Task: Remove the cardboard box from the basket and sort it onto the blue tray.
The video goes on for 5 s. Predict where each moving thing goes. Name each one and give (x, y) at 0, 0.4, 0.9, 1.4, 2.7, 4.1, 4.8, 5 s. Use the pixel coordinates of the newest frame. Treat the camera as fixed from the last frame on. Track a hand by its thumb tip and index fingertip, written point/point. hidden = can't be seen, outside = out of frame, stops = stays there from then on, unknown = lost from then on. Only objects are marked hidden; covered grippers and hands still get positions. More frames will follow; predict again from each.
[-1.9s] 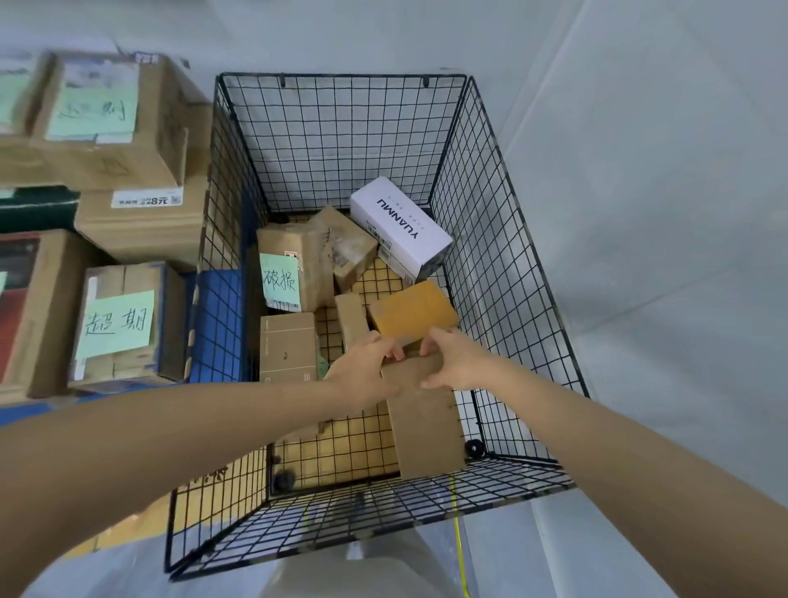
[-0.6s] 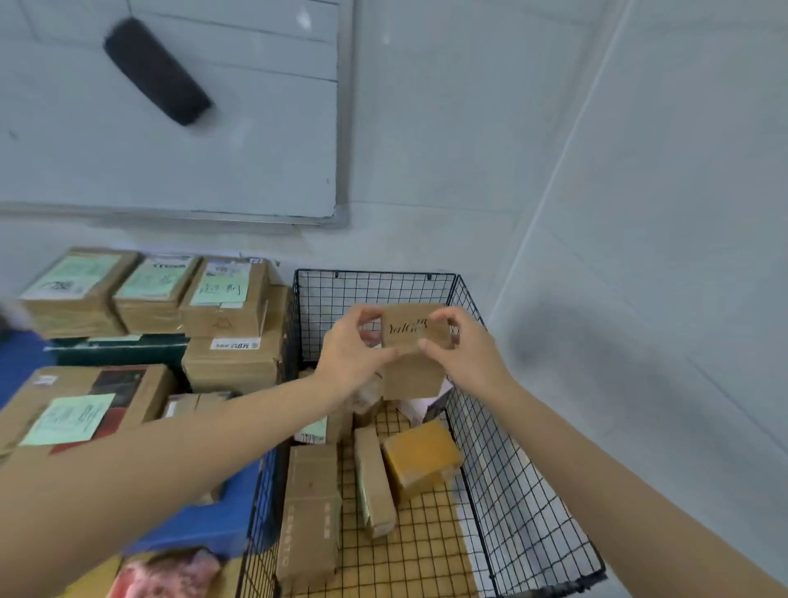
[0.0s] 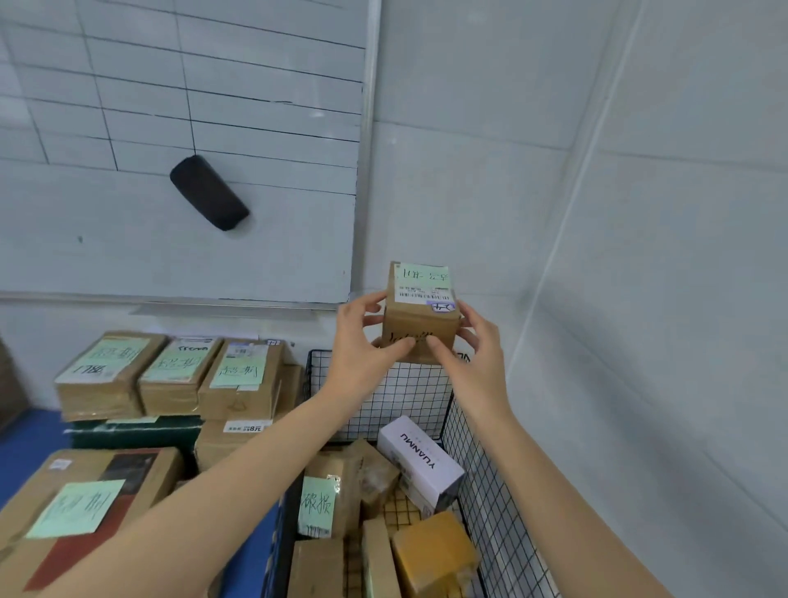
brown cardboard box with green note: (421, 311) (422, 287) (428, 279) (431, 278) (407, 292) (2, 318) hidden hidden
left hand: (411, 339)/(389, 292) (415, 331)/(389, 282) (417, 324)/(397, 275) (407, 324)/(399, 279) (362, 312)/(338, 258) (37, 442)/outside unknown
right hand: (432, 337)/(457, 298) (428, 332)/(455, 290) (416, 329)/(464, 275) (416, 331)/(470, 279) (453, 342)/(483, 257) (85, 404)/(116, 298) unknown

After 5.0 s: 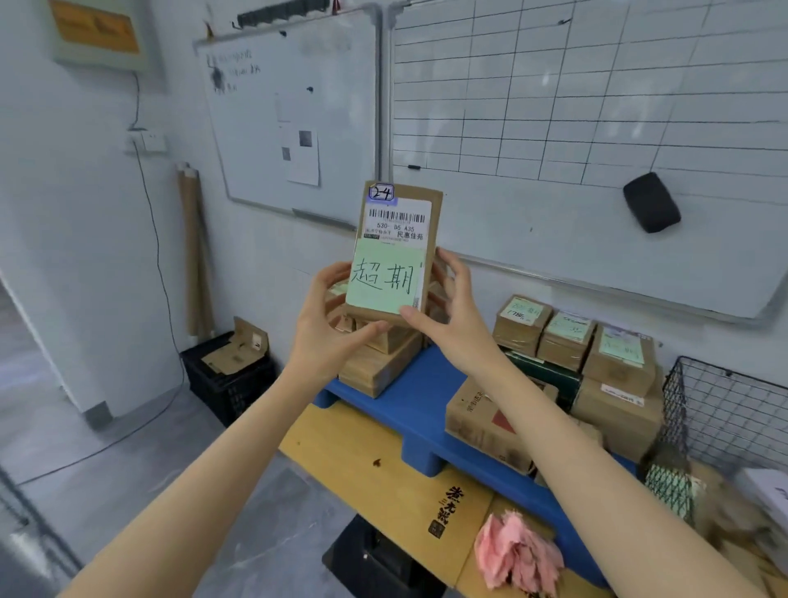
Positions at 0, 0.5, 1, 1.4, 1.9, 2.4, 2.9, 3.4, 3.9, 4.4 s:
brown cardboard box with green note: (394, 253) (364, 217) (449, 249) (529, 315) (501, 375) (540, 394) (591, 441) (578, 427) stops
left hand: (387, 324)/(356, 267) (354, 266)/(335, 225) (431, 277)/(424, 246) (477, 322)/(479, 289) (458, 336)/(468, 318) (481, 353)/(494, 336) (512, 380)/(529, 362) (499, 370)/(513, 353) (508, 369)/(520, 344) (622, 390)/(634, 357)
right hand: (400, 311)/(433, 251) (372, 244)/(394, 202) (461, 265)/(474, 240) (533, 327)/(558, 308) (508, 378)/(528, 366) (556, 397)/(569, 385) (614, 448)/(627, 437) (555, 435)/(604, 424) (579, 404)/(610, 401) (683, 421)/(724, 392)

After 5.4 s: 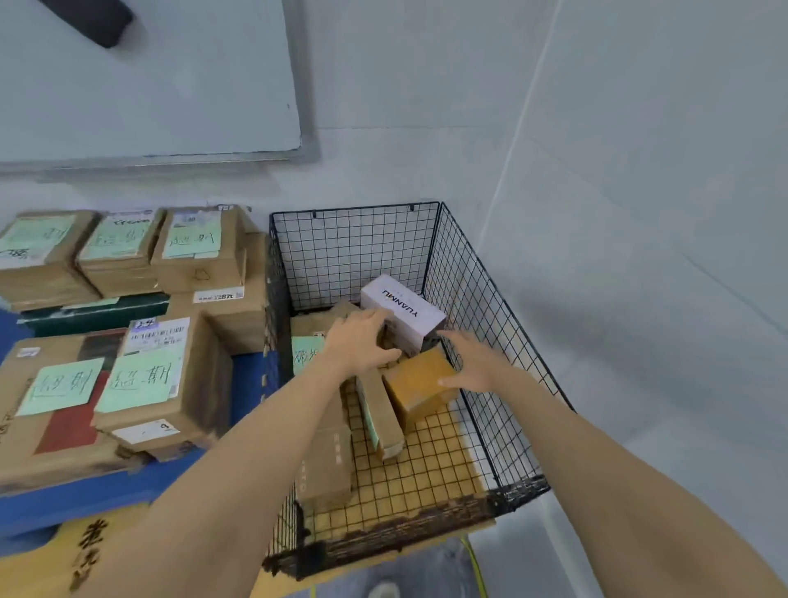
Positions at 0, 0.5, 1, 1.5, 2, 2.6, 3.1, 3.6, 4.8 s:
yellow taped box: (420, 385) (418, 375) (416, 368) (412, 299) (404, 158) (398, 99) (410, 69) (362, 97) outside
left hand: (401, 350)/(392, 309) (409, 400)/(399, 359) (408, 396)/(398, 349) (401, 325)/(387, 272) (375, 190)/(353, 140) (341, 144)/(291, 83) (377, 125)/(259, 11) (299, 142)/(234, 75) outside
right hand: (437, 384)/(440, 328) (433, 401)/(433, 356) (427, 392)/(432, 349) (419, 322)/(424, 271) (423, 181)/(442, 120) (421, 139)/(436, 58) (418, 116)/(438, 52) (384, 147)/(421, 49) outside

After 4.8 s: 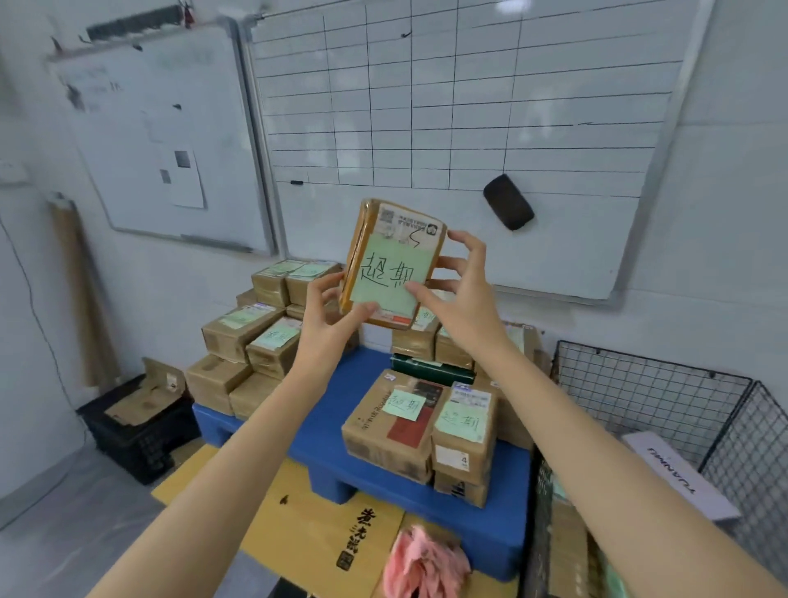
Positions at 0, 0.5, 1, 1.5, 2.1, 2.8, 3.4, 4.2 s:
yellow taped box: (393, 264) (363, 322) (373, 325) (384, 344) (389, 367) (390, 369) (394, 374) (394, 374)
left hand: (374, 304)/(348, 278) (346, 341)/(334, 316) (361, 341)/(352, 317) (369, 358)/(365, 335) (366, 369)/(369, 359) (347, 369)/(351, 349) (413, 353)/(424, 326) (708, 477)/(695, 404)
right hand: (406, 283)/(445, 236) (359, 343)/(395, 301) (372, 342)/(398, 311) (369, 374)/(400, 340) (372, 388)/(398, 368) (375, 383)/(399, 363) (446, 358)/(484, 332) outside

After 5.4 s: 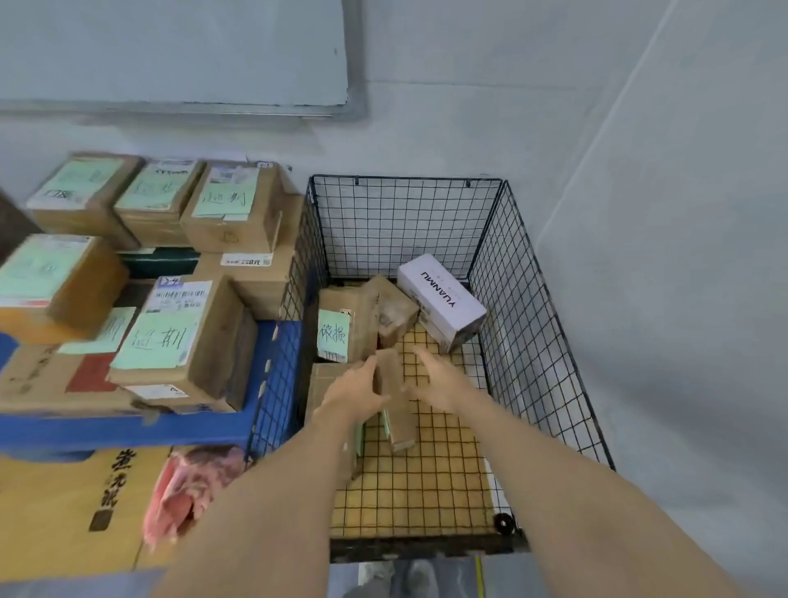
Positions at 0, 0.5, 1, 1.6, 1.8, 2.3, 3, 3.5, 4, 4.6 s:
slim cardboard box with orange tape: (395, 399) (394, 396) (408, 367) (449, 144) (443, 103) (399, 78) outside outside hidden outside
left hand: (395, 397)/(384, 359) (396, 390)/(380, 363) (404, 370)/(392, 329) (425, 157)/(434, 69) (407, 135)/(392, 39) (377, 124)/(338, 42) outside unknown
right hand: (398, 388)/(408, 343) (397, 403)/(400, 354) (411, 375)/(409, 326) (427, 174)/(476, 74) (440, 144)/(496, 13) (428, 114)/(446, 36) (21, 226)/outside outside outside outside

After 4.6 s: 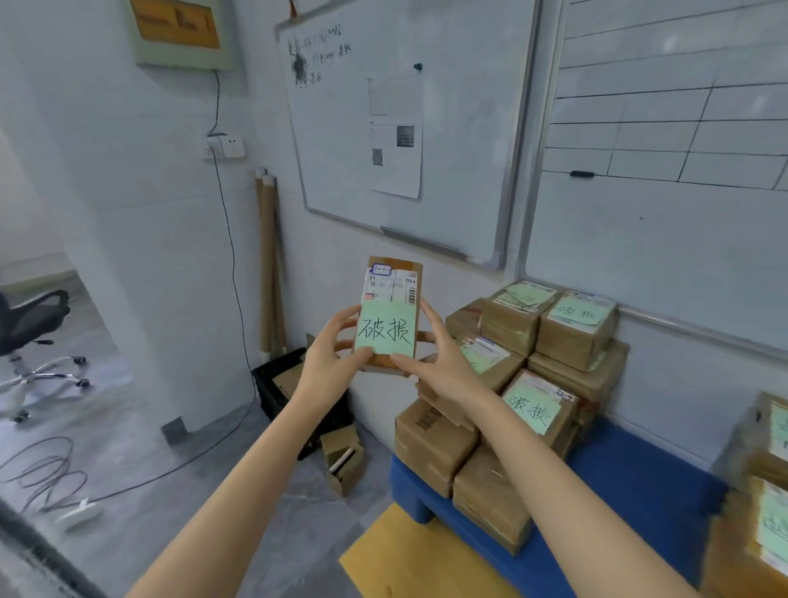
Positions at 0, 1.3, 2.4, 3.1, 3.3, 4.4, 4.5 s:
slim cardboard box with orange tape: (388, 314) (457, 300) (457, 272) hidden hidden hidden hidden
left hand: (368, 347)/(363, 307) (450, 307)/(454, 296) (479, 303)/(491, 279) outside unknown
right hand: (390, 357)/(418, 295) (491, 330)/(514, 308) (522, 342)/(553, 315) unknown

